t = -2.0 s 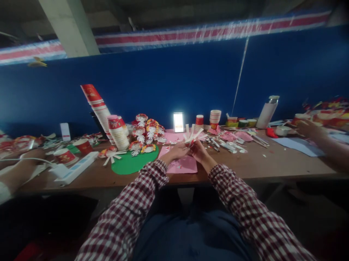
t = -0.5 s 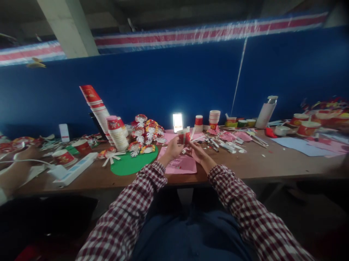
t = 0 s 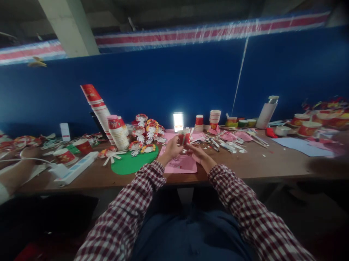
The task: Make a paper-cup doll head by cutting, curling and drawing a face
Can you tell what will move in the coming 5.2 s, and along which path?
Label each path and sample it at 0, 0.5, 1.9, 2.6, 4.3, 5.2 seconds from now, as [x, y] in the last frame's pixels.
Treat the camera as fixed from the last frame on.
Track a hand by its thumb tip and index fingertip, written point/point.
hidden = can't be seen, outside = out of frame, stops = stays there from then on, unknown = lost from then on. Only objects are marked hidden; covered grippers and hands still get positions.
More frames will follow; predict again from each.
paper cup cut into radial strips: [185, 140] [185, 141] [181, 141] [174, 136] [177, 130] [176, 122]
left hand: [185, 146]/[185, 139] [183, 144]/[185, 141] [183, 149]/[186, 151] [179, 142]/[180, 140] unknown
right hand: [186, 145]/[187, 145] [185, 145]/[185, 145] [186, 141]/[183, 140] [192, 136]/[192, 136] [179, 137]/[181, 133] [181, 136]/[181, 124]

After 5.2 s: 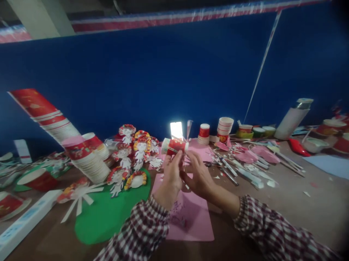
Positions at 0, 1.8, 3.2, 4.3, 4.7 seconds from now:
paper cup cut into radial strips: [177, 147] [187, 159] [184, 182] [183, 186] [183, 187]
left hand: [183, 151]/[180, 151] [175, 156]/[175, 151] [178, 197]/[186, 188] [183, 205]/[187, 199] [183, 210]/[187, 202]
right hand: [185, 170]/[185, 152] [197, 160]/[190, 153] [196, 185]/[192, 183] [191, 195]/[186, 194] [191, 195]/[187, 194]

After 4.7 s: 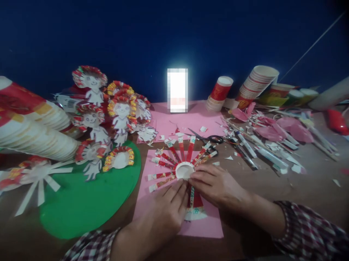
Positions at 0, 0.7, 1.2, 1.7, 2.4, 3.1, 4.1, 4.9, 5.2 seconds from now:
paper cup cut into radial strips: [185, 171] [185, 171] [184, 171] [185, 172] [185, 171] [185, 170] [189, 160] [186, 160] [187, 163]
left hand: [184, 202]/[190, 190] [186, 204]/[190, 194] [187, 200]/[191, 192] [180, 195]/[187, 190] [182, 195]/[185, 180] [181, 197]/[184, 180] [192, 182]/[187, 159] [190, 185]/[186, 161] [190, 185]/[185, 159]
right hand: [196, 184]/[189, 181] [196, 184]/[187, 179] [196, 185]/[184, 172] [192, 190]/[183, 170] [195, 203]/[187, 173] [193, 201]/[187, 180] [192, 174]/[186, 156] [192, 177]/[186, 158] [190, 180]/[187, 157]

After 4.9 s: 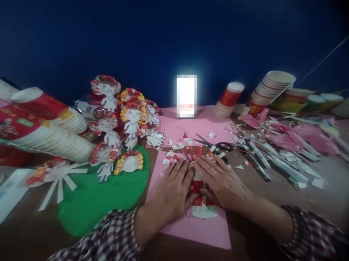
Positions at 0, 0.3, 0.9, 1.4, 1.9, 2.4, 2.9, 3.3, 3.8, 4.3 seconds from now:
paper cup cut into radial strips: [194, 167] [195, 170] [197, 169] [196, 169] [197, 170] [182, 147] [188, 153] [194, 163] [196, 169] [206, 188]
left hand: [198, 194]/[194, 168] [198, 193]/[193, 166] [197, 194]/[195, 167] [183, 183]/[194, 166] [185, 185]/[199, 175] [166, 152]/[170, 155] [177, 160]/[180, 167] [190, 173]/[187, 163] [192, 180]/[187, 164] [195, 179]/[200, 180]
right hand: [200, 185]/[194, 165] [198, 188]/[195, 164] [204, 183]/[197, 162] [207, 179]/[199, 171] [211, 177]/[204, 173] [208, 186]/[210, 152] [215, 175]/[204, 159] [213, 173]/[208, 167] [209, 173]/[204, 171] [217, 182]/[209, 181]

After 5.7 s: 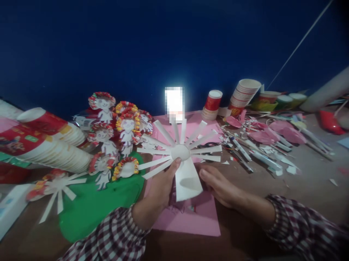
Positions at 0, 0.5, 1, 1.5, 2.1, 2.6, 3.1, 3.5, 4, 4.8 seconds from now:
right hand: [197, 169]/[188, 169] [193, 170]/[187, 171] [191, 173]/[187, 177] [190, 175]/[187, 181] [192, 179]/[190, 181] [190, 178]/[186, 181] [190, 174]/[194, 186] [190, 174]/[197, 185] [189, 179]/[189, 182] [190, 180]/[198, 187]

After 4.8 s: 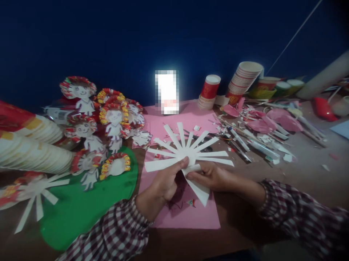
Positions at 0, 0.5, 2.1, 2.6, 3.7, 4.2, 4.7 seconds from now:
paper cup cut into radial strips: [187, 157] [184, 155] [178, 153] [165, 144] [188, 150] [196, 147] [195, 151]
wide paper cup wall piece: hidden hidden [194, 181] [195, 178] [225, 143] stops
left hand: [188, 156]/[190, 156] [190, 159]/[188, 154] [184, 155]/[184, 153] [167, 147]/[169, 145] [195, 162]/[196, 157] unknown
right hand: [188, 175]/[196, 182] [186, 175]/[198, 180] [187, 169]/[200, 177] [189, 165]/[199, 173] [194, 155]/[195, 158] [203, 148]/[202, 148] [202, 147]/[202, 152]

